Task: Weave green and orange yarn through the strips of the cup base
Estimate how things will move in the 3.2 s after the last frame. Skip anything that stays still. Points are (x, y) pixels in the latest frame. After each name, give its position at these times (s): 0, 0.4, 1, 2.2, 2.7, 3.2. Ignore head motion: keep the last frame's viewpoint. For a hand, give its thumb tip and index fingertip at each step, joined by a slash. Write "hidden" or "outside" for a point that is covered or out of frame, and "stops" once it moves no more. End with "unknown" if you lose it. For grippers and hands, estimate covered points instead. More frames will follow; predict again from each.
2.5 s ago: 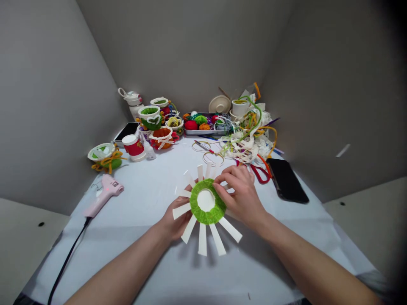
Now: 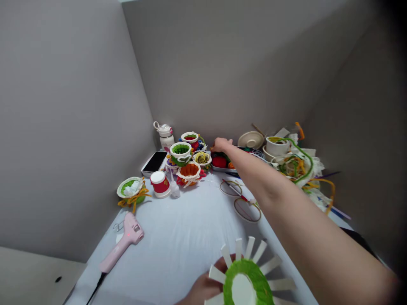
slit paper cup base woven with green yarn: (245, 286) (244, 290) (226, 264) (232, 276) stops
ball of orange yarn with loose strand: hidden (238, 127) (347, 234) (305, 290) (306, 271) (321, 250)
left hand: (223, 275)/(228, 260) (231, 277)/(235, 251) (221, 263)/(232, 247) outside outside outside
right hand: (209, 142)/(213, 139) (237, 127)/(238, 123) (349, 231)/(343, 219) outside/(296, 268) (300, 276)/(285, 255) (313, 237)/(302, 233)

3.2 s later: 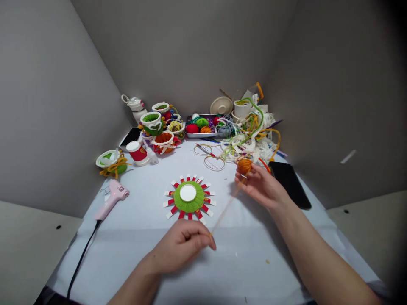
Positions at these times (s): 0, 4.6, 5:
ball of orange yarn with loose strand: (244, 166) (227, 213) (227, 207)
left hand: (214, 235)/(211, 250) (242, 274)/(245, 275) (215, 248)/(222, 255)
right hand: (248, 164)/(243, 165) (230, 196)/(226, 185) (216, 263)/(205, 232)

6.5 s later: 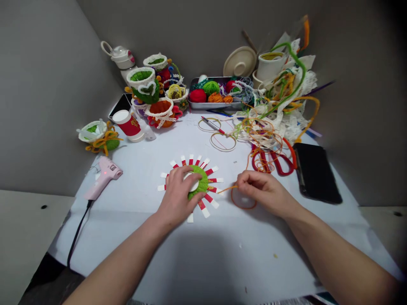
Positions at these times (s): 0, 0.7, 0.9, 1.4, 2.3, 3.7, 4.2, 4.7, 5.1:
slit paper cup base woven with green yarn: (195, 182) (197, 187) (198, 190) (199, 191) (198, 191) (195, 189) (196, 192) stops
ball of orange yarn with loose strand: (235, 188) (232, 197) (232, 198) (233, 205) (229, 205) (229, 196) (221, 202) (218, 203) (221, 205)
left hand: (201, 190)/(202, 177) (204, 201)/(205, 186) (205, 206)/(207, 188) (201, 205)/(209, 194) (200, 205)/(209, 191) (212, 217)/(209, 189) (208, 212)/(210, 194) (203, 205)/(211, 193) (196, 198)/(209, 192)
right hand: (234, 186)/(238, 193) (232, 200)/(229, 204) (232, 200)/(230, 204) (235, 218)/(234, 223) (225, 216)/(227, 218) (222, 213)/(225, 218) (219, 204)/(220, 206) (220, 206)/(219, 209) (221, 209)/(223, 214)

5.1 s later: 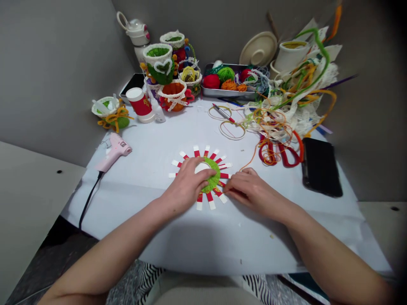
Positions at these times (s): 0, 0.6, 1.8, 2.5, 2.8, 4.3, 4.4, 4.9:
slit paper cup base woven with green yarn: (205, 174) (205, 175) (207, 175) (212, 171) (213, 169) (218, 169) stops
ball of orange yarn with loose strand: (226, 187) (222, 186) (226, 183) (234, 182) (235, 180) (229, 183) stops
left hand: (203, 179)/(215, 174) (203, 181)/(217, 176) (207, 187)/(218, 179) (212, 182)/(223, 179) (212, 182)/(223, 178) (222, 185)/(233, 169) (223, 185)/(232, 168) (218, 181)/(229, 168)
right hand: (226, 190)/(227, 195) (222, 187)/(221, 191) (226, 188)/(224, 187) (234, 182)/(234, 188) (238, 181)/(237, 185) (228, 183)/(230, 188) stops

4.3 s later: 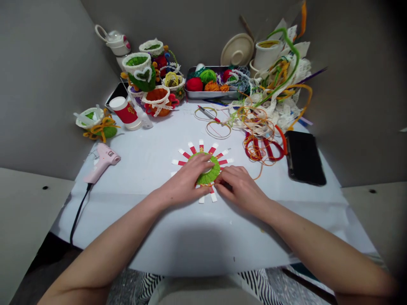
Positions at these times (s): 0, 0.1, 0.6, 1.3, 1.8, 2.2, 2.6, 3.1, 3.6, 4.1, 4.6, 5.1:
ball of orange yarn with loose strand: (218, 182) (218, 182) (219, 183) (224, 204) (230, 188) (224, 174) (222, 174) (220, 176) (220, 177) (217, 182) (224, 194) (232, 203)
left hand: (210, 185)/(219, 168) (211, 185)/(218, 168) (208, 182)/(216, 168) (207, 186)/(218, 174) (207, 186)/(218, 174) (208, 186)/(219, 174) (204, 180)/(219, 176) (203, 181)/(219, 170) (212, 179)/(218, 166) (210, 184)/(221, 172) (210, 187)/(220, 172) (209, 188)/(219, 173)
right hand: (217, 183)/(219, 187) (216, 182)/(218, 187) (219, 184)/(220, 188) (225, 210)/(224, 214) (231, 186)/(231, 191) (223, 173)/(225, 178) (220, 178)/(221, 180) (218, 178)/(218, 179) (218, 179)/(218, 181) (216, 183)/(216, 187) (229, 197)/(226, 199) (236, 203)/(233, 208)

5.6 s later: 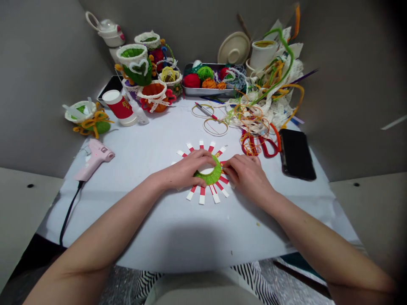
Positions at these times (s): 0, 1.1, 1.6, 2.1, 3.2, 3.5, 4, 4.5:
slit paper cup base woven with green yarn: (207, 169) (196, 167) (196, 167) (197, 168) (197, 169) (198, 169) (199, 170) (202, 168)
ball of orange yarn with loose strand: (224, 167) (211, 173) (213, 175) (218, 186) (219, 171) (215, 170) (216, 171) (217, 190)
left hand: (207, 184)/(217, 169) (188, 176)/(204, 173) (199, 180)/(206, 172) (197, 181)/(207, 172) (195, 180)/(207, 175) (195, 181)/(207, 177) (201, 184)/(209, 169) (190, 174)/(210, 172)
right hand: (226, 167)/(226, 172) (210, 183)/(206, 179) (211, 178)/(212, 182) (220, 188)/(217, 189) (219, 171)/(220, 176) (215, 170)/(216, 173) (215, 171)/(214, 174) (220, 191)/(217, 195)

